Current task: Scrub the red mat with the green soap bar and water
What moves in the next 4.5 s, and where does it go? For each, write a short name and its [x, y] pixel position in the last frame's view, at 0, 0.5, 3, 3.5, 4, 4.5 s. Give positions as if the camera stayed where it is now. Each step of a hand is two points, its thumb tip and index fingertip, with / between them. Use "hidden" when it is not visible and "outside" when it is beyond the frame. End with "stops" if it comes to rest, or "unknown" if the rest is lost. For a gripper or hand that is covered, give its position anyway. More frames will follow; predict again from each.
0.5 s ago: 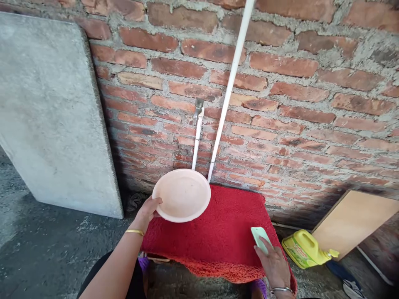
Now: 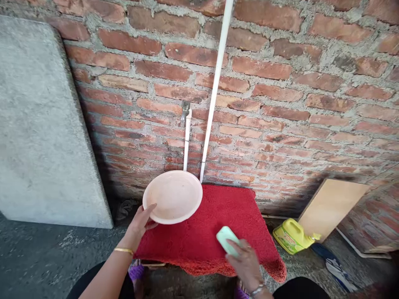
green scrub brush: [229, 242] [202, 234] hidden [209, 202] [203, 189] [212, 197]
right hand: [229, 255]/[225, 241] [201, 245]/[200, 232] unknown

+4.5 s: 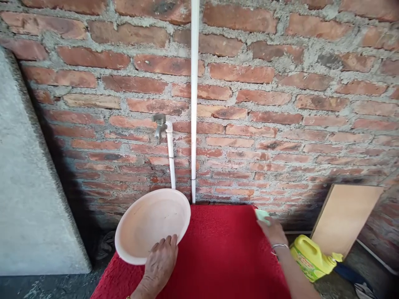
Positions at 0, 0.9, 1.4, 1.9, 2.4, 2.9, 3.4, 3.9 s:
green scrub brush: [208, 222] [234, 245] [246, 246] [270, 250] [292, 266] [300, 296] outside [163, 295]

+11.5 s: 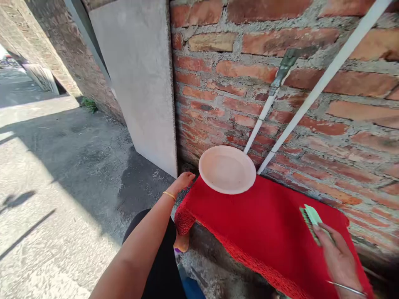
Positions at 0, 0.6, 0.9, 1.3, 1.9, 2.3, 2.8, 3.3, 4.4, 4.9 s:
green scrub brush: hidden [282, 219] [250, 219] [288, 234] [363, 263] [268, 229] [260, 232] [349, 255] [350, 251] [243, 202]
left hand: [195, 175]/[195, 178] [204, 184]/[197, 178] stops

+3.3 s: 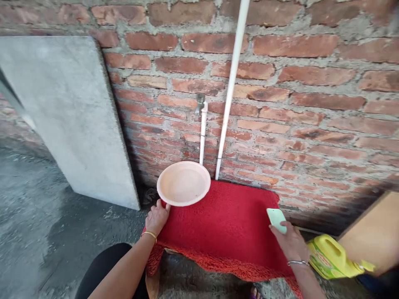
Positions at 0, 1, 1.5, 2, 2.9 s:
green scrub brush: [277, 220] [279, 217] [205, 208] [303, 230] [283, 222]
right hand: [270, 224]/[276, 223] [276, 219]/[277, 214] [205, 218]/[205, 208] [297, 224]/[301, 226] [278, 223]/[283, 222]

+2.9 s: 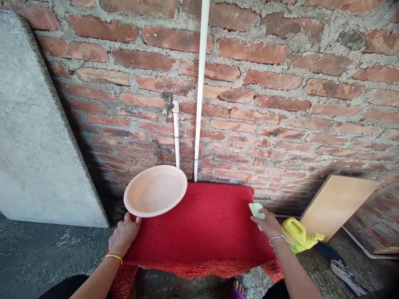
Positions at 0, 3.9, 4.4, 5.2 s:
green scrub brush: [257, 213] hidden hidden [205, 219]
left hand: [140, 212]/[130, 216] [148, 207]/[146, 208] unknown

